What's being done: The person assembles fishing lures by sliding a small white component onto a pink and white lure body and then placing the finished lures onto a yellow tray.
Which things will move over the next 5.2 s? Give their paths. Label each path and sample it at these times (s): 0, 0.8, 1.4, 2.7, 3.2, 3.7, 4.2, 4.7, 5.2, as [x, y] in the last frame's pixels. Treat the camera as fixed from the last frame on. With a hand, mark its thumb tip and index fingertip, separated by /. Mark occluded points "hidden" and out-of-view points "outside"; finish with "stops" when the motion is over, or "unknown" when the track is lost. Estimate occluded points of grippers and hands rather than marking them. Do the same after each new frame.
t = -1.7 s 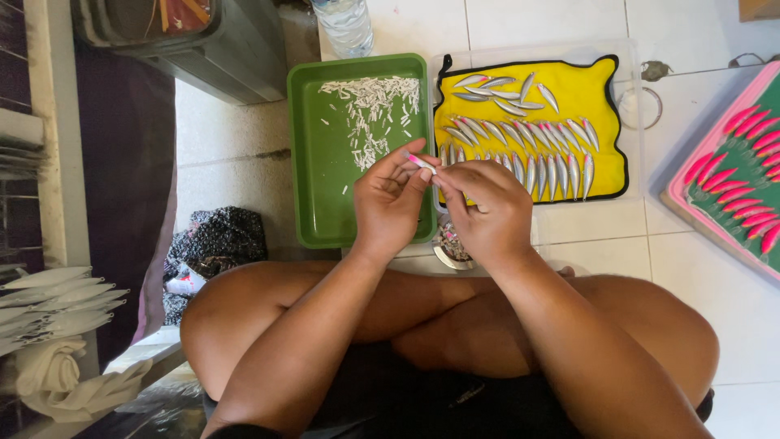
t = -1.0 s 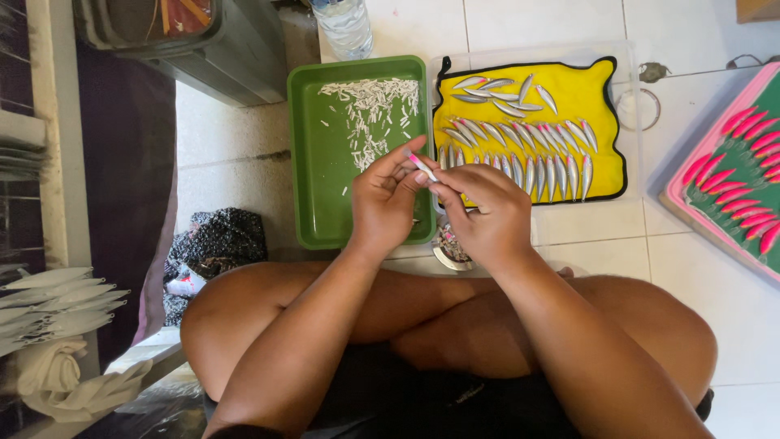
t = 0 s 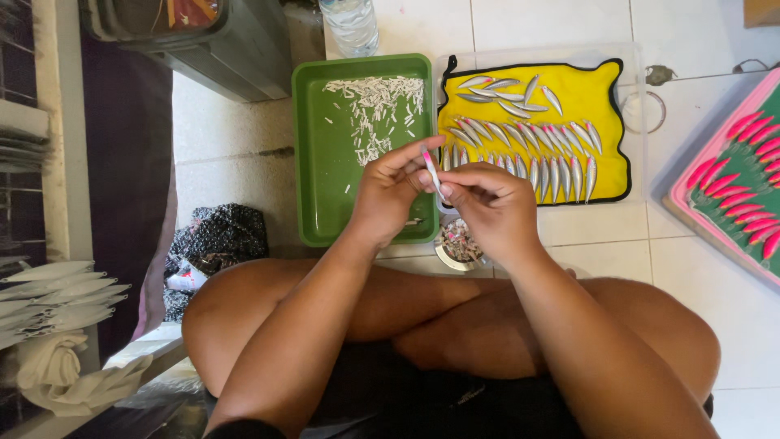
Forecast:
silver-white lure with pink head: [433, 173] [443, 196] [438, 189] [439, 173] [432, 171] [431, 166] [433, 167] [433, 168] [439, 170]
left hand: [434, 173]/[439, 139] [443, 192]/[453, 164] [438, 187]/[449, 158] [440, 190]/[441, 162] [437, 178]/[436, 156] [438, 174]/[437, 156] [439, 174]/[439, 156] [430, 175]/[432, 153] [441, 181]/[437, 151]
right hand: [442, 185]/[440, 175] [446, 202]/[449, 195] [441, 203]/[444, 191] [437, 196]/[447, 169] [440, 189]/[444, 170] [437, 190]/[441, 181] [436, 191]/[441, 184] [437, 191]/[441, 176] [446, 181]/[448, 179]

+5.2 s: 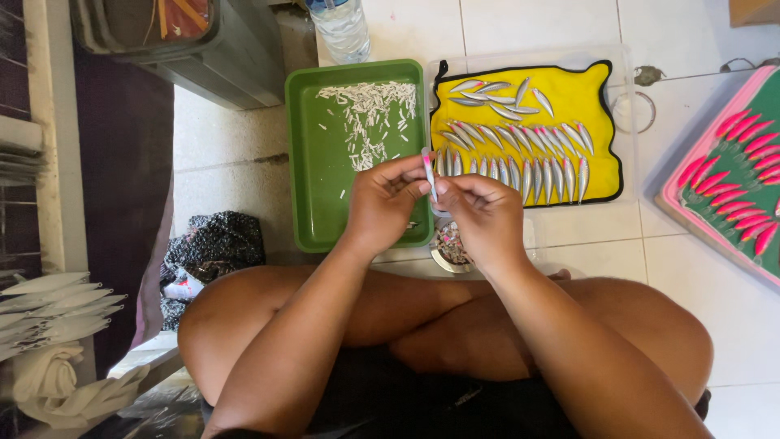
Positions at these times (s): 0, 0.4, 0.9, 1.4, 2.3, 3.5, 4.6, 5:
silver-white lure with pink head: [430, 176] [434, 179] [541, 79] [598, 115] [589, 136] stops
silver-white lure with pink head: [542, 101] [542, 101] [542, 101] [542, 101] hidden [515, 82] [273, 113] [279, 114]
left hand: [434, 186]/[430, 156] [438, 185]/[435, 159] [422, 172]/[419, 148] [432, 185]/[435, 167] [363, 142]/[363, 127] [379, 142]/[382, 126] [299, 115]/[300, 103] [307, 115]/[309, 107]
right hand: [439, 186]/[440, 183] [437, 184]/[441, 176] [544, 88]/[544, 79] [605, 121]/[605, 119] [502, 112]/[494, 106] [530, 89]/[531, 83] [380, 186]/[380, 189] [383, 183]/[383, 185]

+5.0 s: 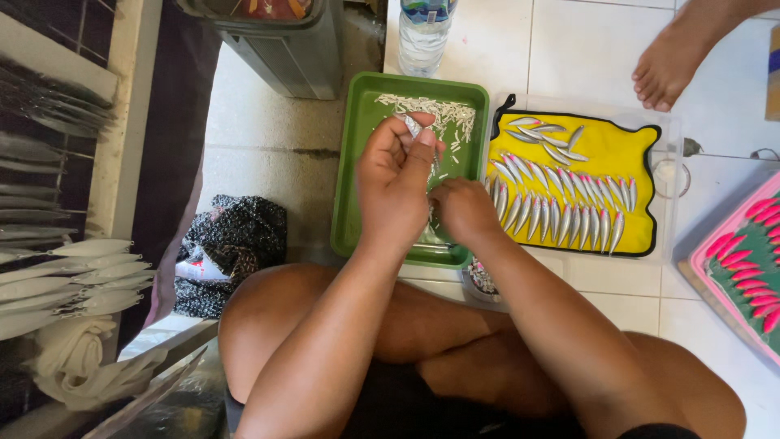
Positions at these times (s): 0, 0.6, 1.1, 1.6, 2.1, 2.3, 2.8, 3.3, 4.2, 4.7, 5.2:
silver-white lure with pink head: [414, 128] [459, 179] [430, 166] [462, 188] [432, 176] [432, 176] [473, 194] [477, 195] [473, 196] [456, 189] [459, 192]
small white component: hidden hidden [481, 198] [490, 204] [491, 192] [495, 195] [512, 195] [510, 203] [505, 205] hidden hidden
left hand: [428, 132]/[432, 124] [489, 191]/[490, 181] [449, 165]/[456, 161] [482, 203]/[483, 187] [437, 196]/[435, 195] [425, 188]/[434, 181] [499, 202]/[500, 194] [499, 210]/[498, 202] [494, 209]/[493, 204] [481, 195]/[480, 190] [482, 198]/[481, 194]
right hand: [436, 202]/[435, 204] [532, 191]/[529, 188] [489, 198]/[484, 196] [505, 190]/[499, 189] [502, 192]/[496, 189] [504, 196]/[497, 192] [527, 203]/[521, 203] [517, 209]/[520, 196] [519, 205]/[515, 205] [516, 256]/[508, 255] [507, 285]/[497, 281]

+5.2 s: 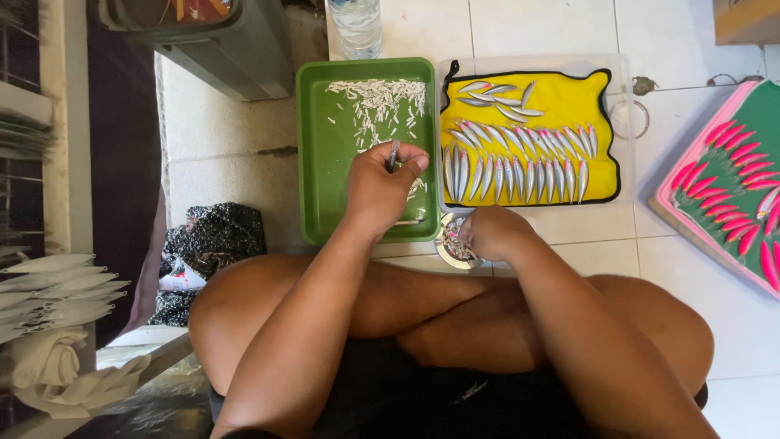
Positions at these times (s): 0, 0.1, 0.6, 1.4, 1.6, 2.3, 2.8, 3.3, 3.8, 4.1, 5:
silver-white lure with pink head: [394, 155] [394, 154] [395, 153] [407, 159] [407, 159] [407, 160] [407, 160] [420, 167] [423, 168] [421, 166] [412, 161]
small white component: hidden hidden hidden [442, 162] [442, 162] hidden hidden [455, 175] [456, 177] [454, 174] [453, 161]
left hand: [423, 160]/[422, 156] [424, 158]/[423, 155] [428, 157]/[427, 153] [442, 166]/[438, 159] [441, 166]/[438, 159] [441, 168]/[438, 162] [442, 167]/[439, 160] [460, 174]/[459, 166] [459, 178]/[458, 171] [458, 171]/[459, 164] [448, 155]/[448, 149]
right hand: [473, 246]/[465, 244] [473, 245]/[467, 242] [478, 238]/[479, 234] [470, 227]/[479, 230] [468, 236]/[463, 232] [471, 235]/[465, 236] [471, 225]/[464, 227] [468, 177]/[454, 182] [461, 185]/[456, 186] [460, 182]/[456, 181] [458, 164]/[461, 155]

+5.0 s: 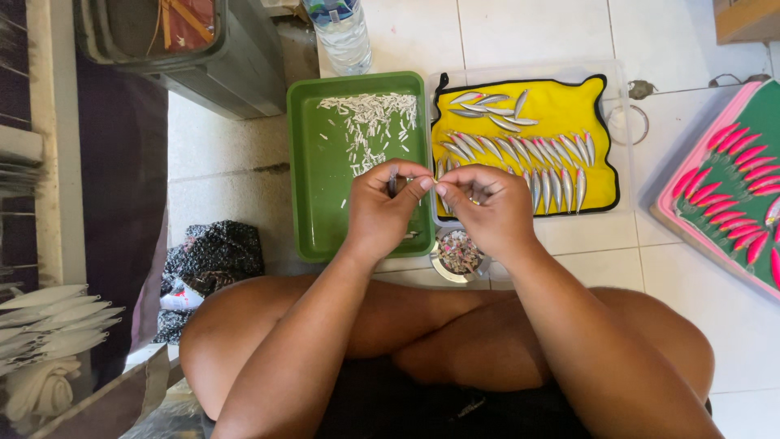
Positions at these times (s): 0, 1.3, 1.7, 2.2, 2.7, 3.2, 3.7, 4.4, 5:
silver-white lure with pink head: [394, 183] [416, 167] stops
small white component: [435, 182] [449, 165] [439, 171] [435, 176] [434, 174] hidden hidden hidden hidden
left hand: [430, 176]/[429, 170] [418, 172]/[416, 157] [423, 175]/[420, 162] [422, 170]/[414, 147] [424, 175]/[421, 161] [423, 173]/[421, 162] [425, 174]/[423, 161] [428, 176]/[423, 146] [428, 178]/[422, 147]
right hand: [440, 185]/[443, 176] [454, 167]/[454, 163] [448, 171]/[444, 167] [443, 176]/[439, 171] stops

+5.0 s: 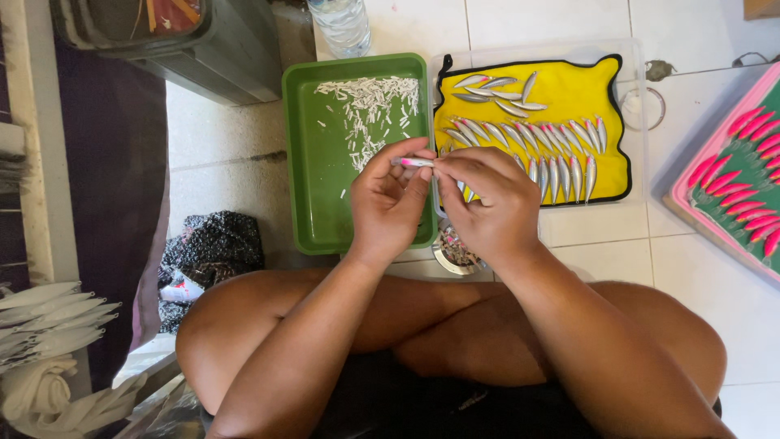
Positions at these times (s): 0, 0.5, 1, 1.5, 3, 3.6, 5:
silver-white lure with pink head: [413, 162] [408, 162] [409, 161] [416, 164] [422, 168] [427, 174] [584, 95]
left hand: [430, 170]/[423, 137] [426, 168]/[421, 141] [423, 169]/[419, 142] [430, 170]/[427, 137] [420, 166]/[423, 137] [423, 170]/[425, 139] [435, 177]/[439, 163]
right hand: [446, 166]/[437, 164] [442, 168]/[432, 168] [439, 168]/[432, 163] [436, 170]/[439, 157] [433, 183]/[437, 180] [435, 180]/[443, 183] [585, 103]/[598, 92]

